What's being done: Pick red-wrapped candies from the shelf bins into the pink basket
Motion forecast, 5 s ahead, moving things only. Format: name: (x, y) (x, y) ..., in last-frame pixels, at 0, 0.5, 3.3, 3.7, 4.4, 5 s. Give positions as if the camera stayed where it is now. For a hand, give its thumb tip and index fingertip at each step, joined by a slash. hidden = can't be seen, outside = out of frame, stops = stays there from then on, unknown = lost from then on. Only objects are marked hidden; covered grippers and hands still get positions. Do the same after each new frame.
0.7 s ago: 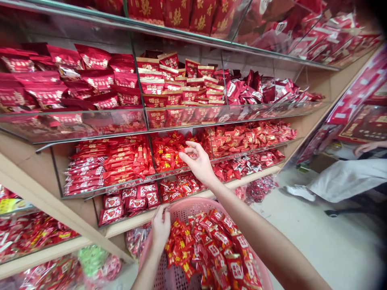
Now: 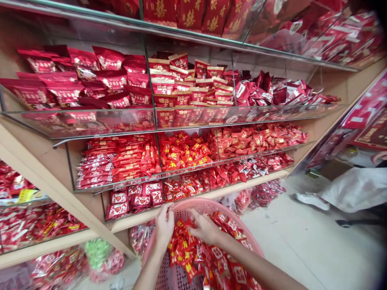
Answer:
red and yellow wrapped candy: hidden hidden (188, 160) (199, 165) (188, 217) hidden
right hand: (190, 228)/(185, 212) (183, 236)/(180, 221) (189, 159)/(189, 161) (203, 160)/(203, 162) (191, 212)/(190, 217) (192, 208)/(189, 210)

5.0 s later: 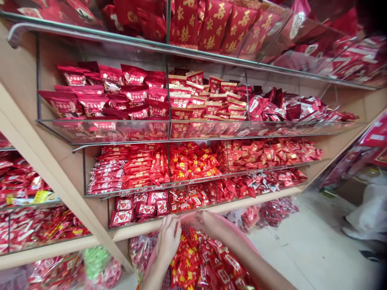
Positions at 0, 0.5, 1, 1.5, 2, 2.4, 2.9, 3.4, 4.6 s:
red and yellow wrapped candy: hidden hidden (211, 164) (199, 224) (194, 234) hidden hidden hidden hidden
red and yellow wrapped candy: hidden hidden hidden hidden hidden hidden hidden (214, 166) (197, 238)
right hand: (198, 221)/(195, 224) (212, 167)/(210, 168) (212, 164)/(213, 167) (209, 221)/(210, 228) (199, 235)/(198, 236) (202, 226)/(201, 229) (214, 166)/(215, 166) (215, 166)/(216, 168) (202, 238)/(199, 244)

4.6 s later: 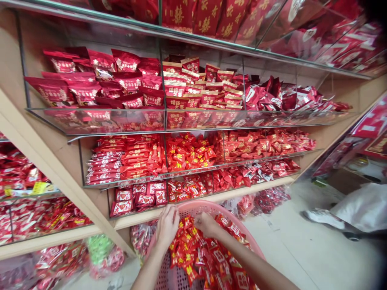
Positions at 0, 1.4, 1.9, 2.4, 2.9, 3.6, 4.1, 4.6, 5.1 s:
red and yellow wrapped candy: hidden (197, 158) (196, 159) (191, 214) hidden hidden hidden hidden hidden
red and yellow wrapped candy: hidden hidden hidden hidden hidden (179, 157) (180, 161) (182, 159) (179, 231)
left hand: (177, 213)/(181, 212) (177, 214)/(180, 212) (177, 214)/(180, 212) (171, 209)/(173, 207) (170, 209)/(172, 208) (170, 209)/(172, 207) (170, 209)/(172, 207) (170, 209)/(173, 207) (163, 206)/(164, 203)
right hand: (199, 224)/(196, 230) (193, 165)/(195, 158) (194, 164)/(196, 159) (194, 219)/(193, 213) (185, 222)/(181, 221) (174, 162)/(181, 155) (174, 168)/(180, 159) (181, 163)/(184, 158) (181, 234)/(178, 225)

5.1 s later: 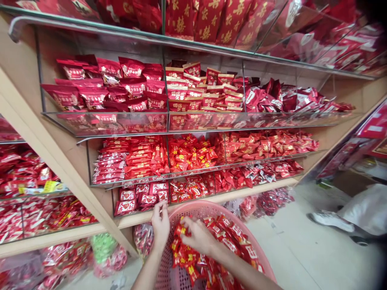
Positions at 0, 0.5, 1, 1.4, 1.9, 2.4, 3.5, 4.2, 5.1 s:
red and yellow wrapped candy: hidden hidden hidden hidden hidden (192, 163) (195, 159) (187, 232) hidden
right hand: (183, 233)/(180, 224) (176, 247)/(174, 240) (177, 241)/(177, 235) (176, 238)/(176, 232) (191, 165)/(194, 160) (190, 168)/(192, 161) (193, 163)/(196, 156) (189, 234)/(185, 221) (186, 236)/(179, 222)

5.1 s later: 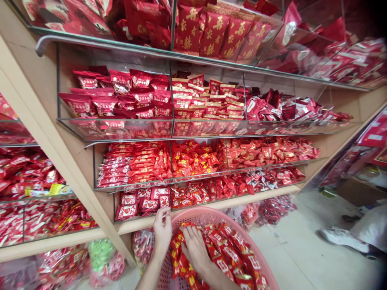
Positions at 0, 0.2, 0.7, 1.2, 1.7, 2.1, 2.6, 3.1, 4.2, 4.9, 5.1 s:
red and yellow wrapped candy: hidden hidden hidden hidden (193, 161) (207, 174) (193, 264) hidden hidden hidden hidden
right hand: (187, 243)/(180, 229) (185, 238)/(182, 224) (189, 166)/(192, 169) (185, 167)/(190, 171) (192, 162)/(197, 167) (209, 167)/(212, 174) (199, 263)/(201, 270) (199, 258)/(197, 259) outside (201, 257)/(198, 256) (203, 254)/(200, 251)

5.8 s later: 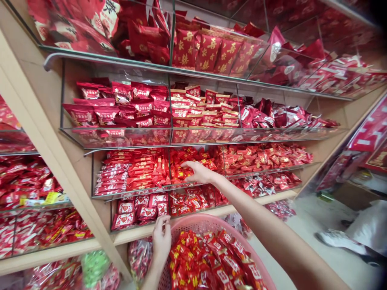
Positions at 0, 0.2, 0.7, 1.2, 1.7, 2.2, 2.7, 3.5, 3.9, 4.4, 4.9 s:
red and yellow wrapped candy: hidden hidden (190, 167) (190, 169) (201, 169) (192, 237) (191, 234) hidden hidden hidden hidden
right hand: (186, 180)/(182, 167) (181, 180)/(177, 169) (189, 173)/(192, 164) (190, 177)/(193, 164) (198, 175)/(202, 165) (194, 245)/(193, 232) (192, 237)/(192, 227) outside/(173, 286) (170, 285)/(165, 284) outside outside/(169, 286)

